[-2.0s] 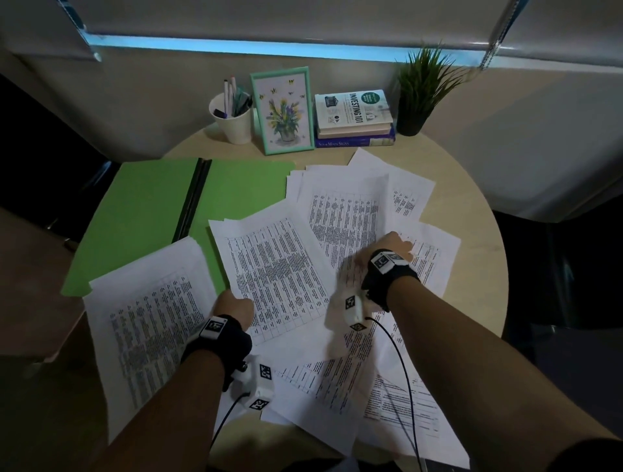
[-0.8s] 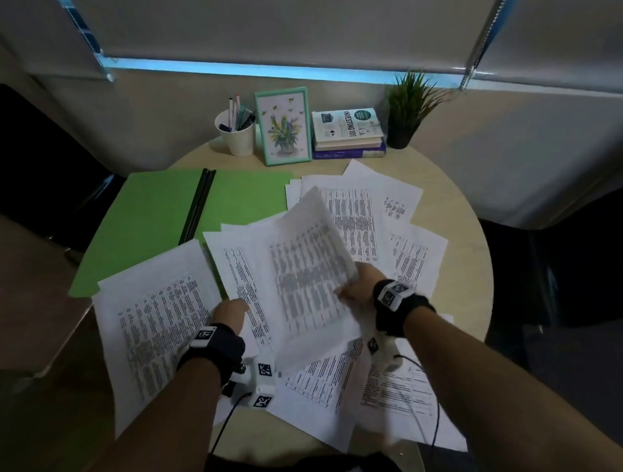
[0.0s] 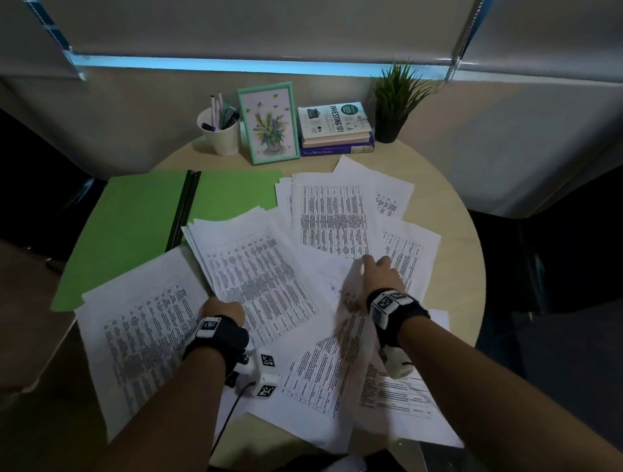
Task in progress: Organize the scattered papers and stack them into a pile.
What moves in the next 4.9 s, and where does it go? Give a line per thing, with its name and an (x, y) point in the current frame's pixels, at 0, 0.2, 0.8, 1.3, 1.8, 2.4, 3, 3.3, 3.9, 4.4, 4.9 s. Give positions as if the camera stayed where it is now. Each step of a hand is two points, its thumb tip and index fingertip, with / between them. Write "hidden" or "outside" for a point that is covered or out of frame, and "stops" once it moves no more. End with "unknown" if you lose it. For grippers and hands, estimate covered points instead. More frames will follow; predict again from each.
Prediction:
thick stack of printed papers: (151, 339) (151, 339) (151, 339) (151, 339) (151, 339) (151, 339) (151, 339) (151, 339) (156, 356) (157, 347) (157, 347)
bunch of printed papers: (258, 280) (258, 277) (265, 285) (272, 295) (241, 296) (292, 306) (183, 332) (175, 348) hidden hidden hidden
printed paper sheet: (261, 280) (260, 277) (268, 287) (274, 297) hidden hidden hidden hidden hidden hidden hidden
printed paper sheet: (326, 360) (327, 344) (380, 240) (265, 258) (311, 321) (298, 309) (181, 333) (170, 350) hidden hidden hidden
left hand: (232, 307)/(213, 304) (222, 297)/(218, 293) (229, 303)/(219, 291) (241, 309)/(231, 298) (248, 318)/(240, 322) (256, 303)/(245, 303) (136, 353)/(128, 338) (105, 361)/(68, 366) (131, 338)/(102, 339) (151, 283)/(114, 274) (280, 259)/(259, 255)
right hand: (362, 313)/(365, 264) (371, 296)/(377, 265) (403, 165)/(420, 156) (284, 242)/(279, 238) (333, 222)/(334, 217) (321, 232)/(339, 236) (214, 299)/(220, 272) (207, 317)/(226, 285) (185, 306)/(197, 307) (248, 272)/(257, 260) (378, 246)/(395, 235)

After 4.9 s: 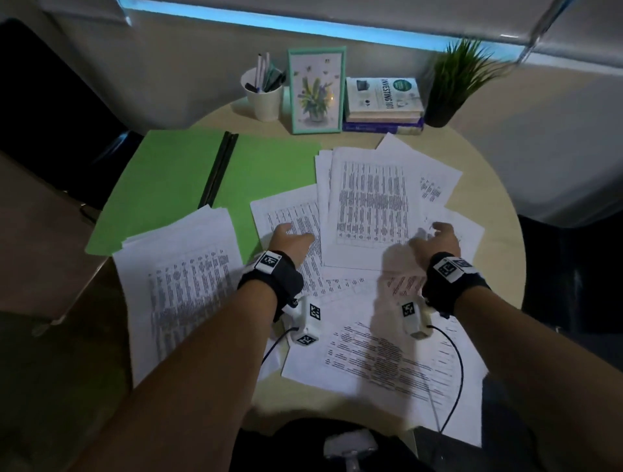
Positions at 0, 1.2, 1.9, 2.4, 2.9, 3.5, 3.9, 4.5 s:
bunch of printed papers: (373, 204) (334, 238) (296, 246) (320, 245) (300, 242) (308, 239) (311, 250) (312, 267)
printed paper sheet: (450, 243) (450, 243) (450, 243) (450, 243) (408, 258) (417, 256) (417, 252) (439, 337)
left hand: (313, 234)/(291, 227) (317, 254)/(292, 254) (259, 273)/(263, 262) (315, 270)/(282, 272) (279, 252)/(252, 264) (286, 250)/(264, 266) (293, 259)/(264, 268) (291, 276)/(270, 282)
right hand: (416, 235)/(435, 225) (366, 267)/(376, 258) (360, 261)/(379, 259) (374, 265)/(373, 248) (392, 274)/(416, 264) (428, 294)/(452, 273) (422, 274)/(449, 268) (456, 302)/(451, 268)

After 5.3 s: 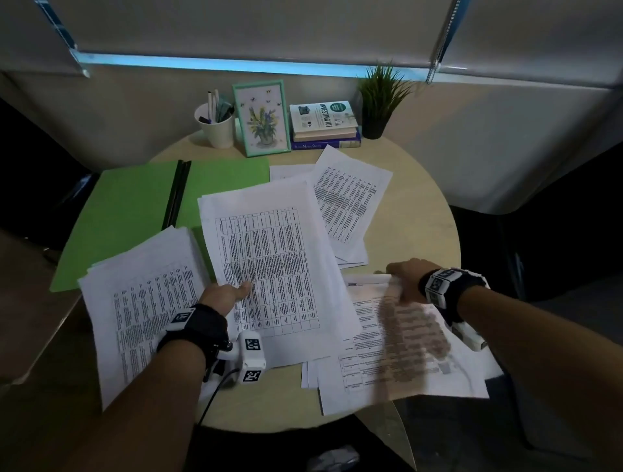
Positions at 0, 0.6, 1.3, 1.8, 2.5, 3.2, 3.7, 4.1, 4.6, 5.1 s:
thick stack of printed papers: (151, 309) (151, 309) (151, 309) (151, 309) (154, 325) (154, 308) stops
bunch of printed papers: (271, 272) (276, 281) (283, 279) (184, 273) (158, 316) hidden hidden hidden hidden hidden
bunch of printed papers: (399, 343) (373, 181) (272, 273) (161, 272) (134, 313) hidden hidden hidden hidden hidden
small bunch of printed papers: (343, 202) (343, 202) (343, 202) (343, 202) (343, 202) (343, 202) (343, 202) (328, 183) (320, 201) (318, 196)
left hand: (252, 279)/(233, 293) (255, 293)/(244, 291) (266, 272)/(230, 278) (160, 282)/(144, 281) (129, 325)/(87, 338) (147, 258)/(111, 258) (292, 223)/(284, 210) (295, 229)/(287, 244) (302, 210)/(273, 206) (293, 225)/(286, 218)
right hand: (400, 302)/(394, 280) (414, 181)/(421, 171) (311, 266)/(326, 260) (217, 253)/(226, 248) (190, 287)/(211, 268) (261, 244)/(272, 235) (348, 219)/(356, 206) (348, 245)/(341, 238) (353, 232)/(354, 218) (331, 238)/(356, 230)

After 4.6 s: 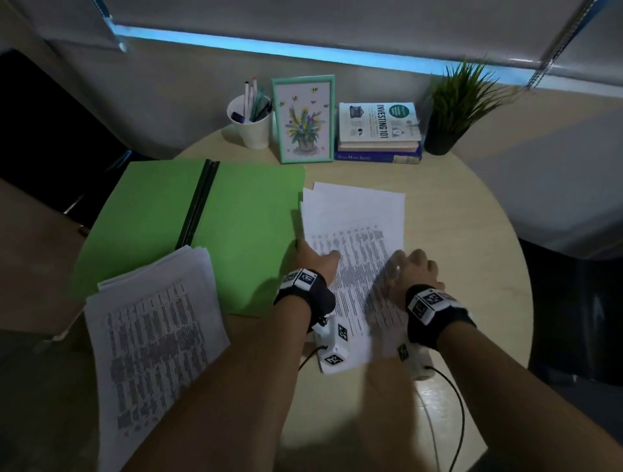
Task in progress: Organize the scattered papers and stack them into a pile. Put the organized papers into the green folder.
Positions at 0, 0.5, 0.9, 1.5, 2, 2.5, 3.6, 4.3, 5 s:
thick stack of printed papers: (158, 346) (158, 346) (158, 346) (158, 346) (160, 375) (157, 374) (360, 308) (377, 302) (396, 279)
small bunch of printed papers: (357, 272) (355, 267) (340, 277) (196, 358) (125, 399) hidden hidden hidden hidden
left hand: (334, 252)/(301, 237) (321, 268)/(314, 256) (314, 261)/(280, 261) (180, 319)/(174, 313) (115, 365)/(84, 367) (123, 368)/(95, 369) (307, 304)/(291, 266) (338, 260)/(307, 224) (337, 231)/(314, 203)
right hand: (394, 283)/(397, 264) (365, 288)/(397, 280) (375, 279)/(393, 271) (268, 311)/(282, 285) (215, 336)/(230, 324) (162, 364)/(198, 353) (397, 332)/(422, 314) (418, 318)/(441, 309) (447, 293)/(470, 293)

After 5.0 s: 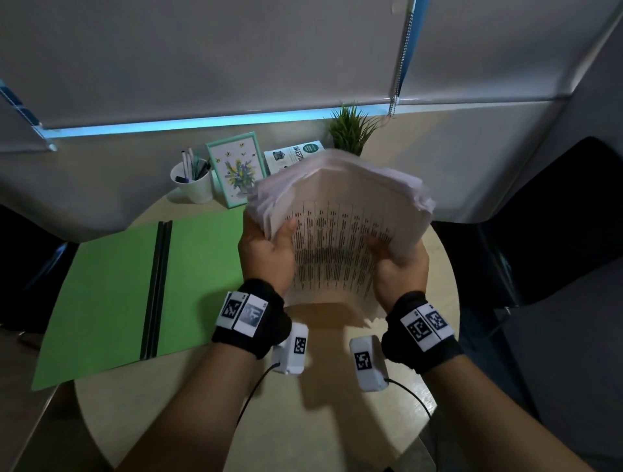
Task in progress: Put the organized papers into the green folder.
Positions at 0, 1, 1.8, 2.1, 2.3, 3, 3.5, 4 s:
thick stack of printed papers: (336, 238) (341, 255) (319, 220) (334, 194) (337, 196) (348, 213) (345, 232) (325, 305)
left hand: (288, 221)/(267, 208) (314, 250)/(297, 176) (289, 239)/(260, 239) (311, 229)/(285, 240) (305, 208)/(285, 203) (314, 215)/(300, 204) (315, 246)/(296, 231) (284, 315)/(284, 309)
right hand: (369, 236)/(380, 230) (334, 224)/(329, 222) (379, 239)/(396, 217) (369, 207)/(378, 193) (374, 207)/(383, 192) (370, 231)/(382, 221) (364, 262)/(367, 249) (351, 325)/(353, 320)

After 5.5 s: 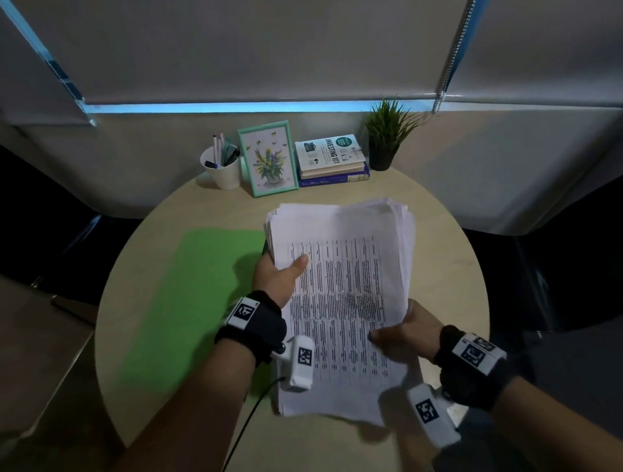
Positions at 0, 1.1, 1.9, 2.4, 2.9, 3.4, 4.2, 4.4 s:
thick stack of printed papers: (338, 304) (316, 259) (315, 268) (307, 314) (309, 303) (312, 301) (309, 308) (309, 310)
left hand: (304, 256)/(297, 249) (283, 250)/(265, 235) (283, 253)/(259, 234) (274, 291)/(266, 282) (277, 278)/(258, 255) (295, 255)/(270, 234) (285, 340)/(254, 315) (285, 344)/(253, 317)
right hand: (370, 336)/(373, 326) (338, 273)/(356, 261) (330, 286)/(345, 268) (323, 319)/(351, 303) (333, 285)/(364, 273) (343, 243)/(350, 256) (344, 336)/(354, 343) (346, 340)/(354, 347)

